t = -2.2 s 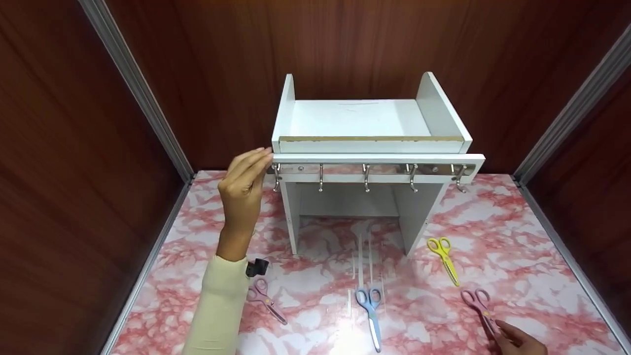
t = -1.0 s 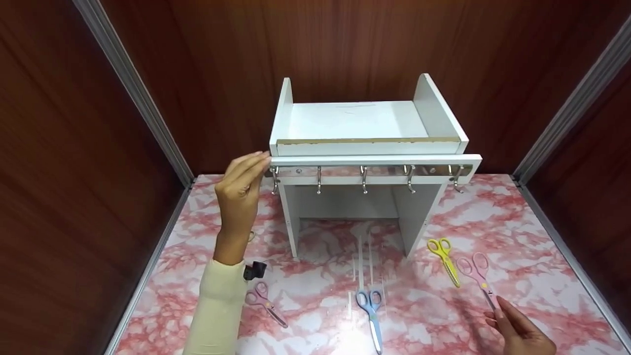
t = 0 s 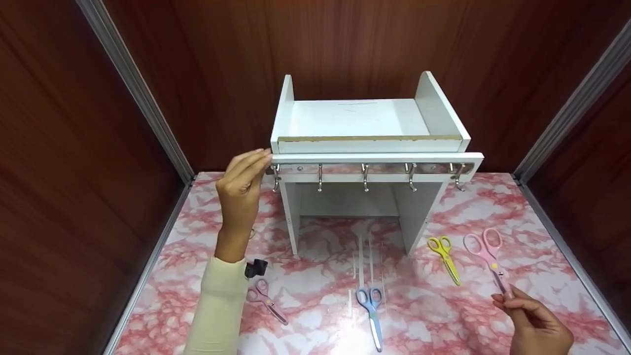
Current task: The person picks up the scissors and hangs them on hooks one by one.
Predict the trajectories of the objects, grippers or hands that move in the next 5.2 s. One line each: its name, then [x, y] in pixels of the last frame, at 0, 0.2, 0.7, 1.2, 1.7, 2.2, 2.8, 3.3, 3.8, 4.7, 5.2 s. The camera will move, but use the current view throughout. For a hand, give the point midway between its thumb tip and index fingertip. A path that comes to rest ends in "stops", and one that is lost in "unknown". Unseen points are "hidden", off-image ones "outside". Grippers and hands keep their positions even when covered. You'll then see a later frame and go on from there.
pink scissors: [490, 258] [489, 256] [488, 246] [480, 233] [470, 225] [469, 221] [464, 217] [460, 215] [456, 214] [450, 208] [450, 206]
right hand: [512, 294] [512, 296] [510, 290] [503, 277] [495, 254] [493, 247] [489, 241] [482, 238] [477, 236] [462, 235] [464, 230]

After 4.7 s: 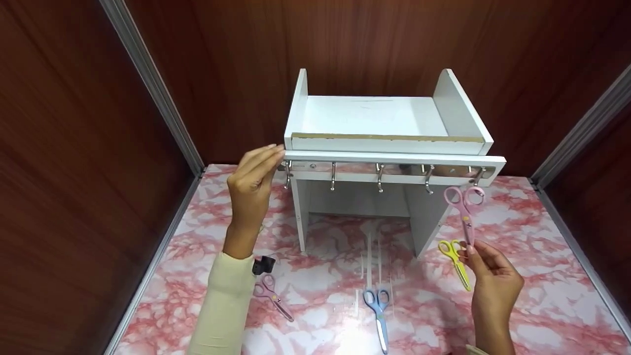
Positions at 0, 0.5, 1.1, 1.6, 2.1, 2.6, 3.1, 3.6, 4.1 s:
right hand: [477, 240] [480, 236] [484, 241] [484, 252] [471, 261] [470, 264] stops

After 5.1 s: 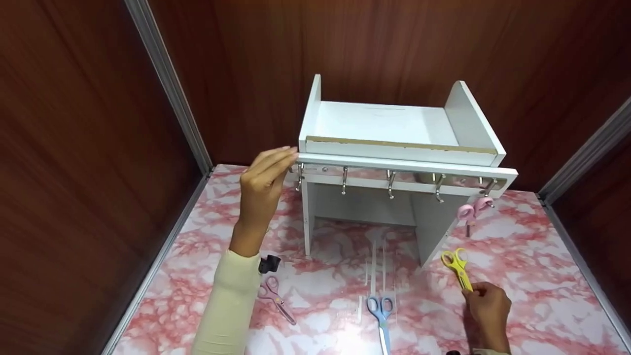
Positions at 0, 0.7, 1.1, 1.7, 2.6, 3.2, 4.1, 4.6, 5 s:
yellow scissors: [459, 268] [462, 264] [464, 264] [459, 265] [454, 260] [458, 251] [448, 231] [441, 223] [437, 220]
right hand: [471, 286] [474, 282] [475, 283] [471, 285] [471, 283] [474, 274] [467, 254] [458, 246] [454, 243]

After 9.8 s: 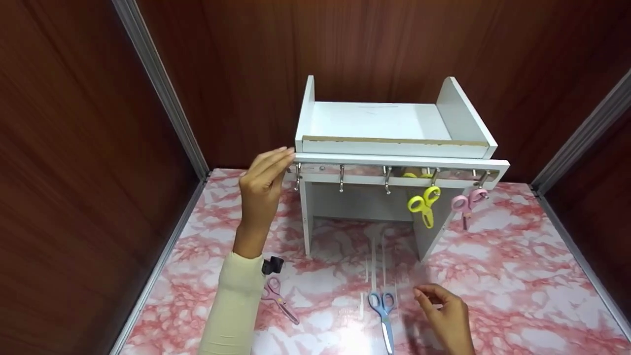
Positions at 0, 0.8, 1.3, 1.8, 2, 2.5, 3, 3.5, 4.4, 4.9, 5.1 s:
blue scissors: [384, 318] [384, 318] [384, 318] [384, 318] [384, 319] [386, 318] [386, 316] [387, 311] [389, 302] [389, 293] [389, 289]
right hand: [419, 287] [408, 306] [401, 318] [397, 328] [397, 331] [398, 335] [400, 334] [405, 327] [408, 319] [409, 311] [410, 307]

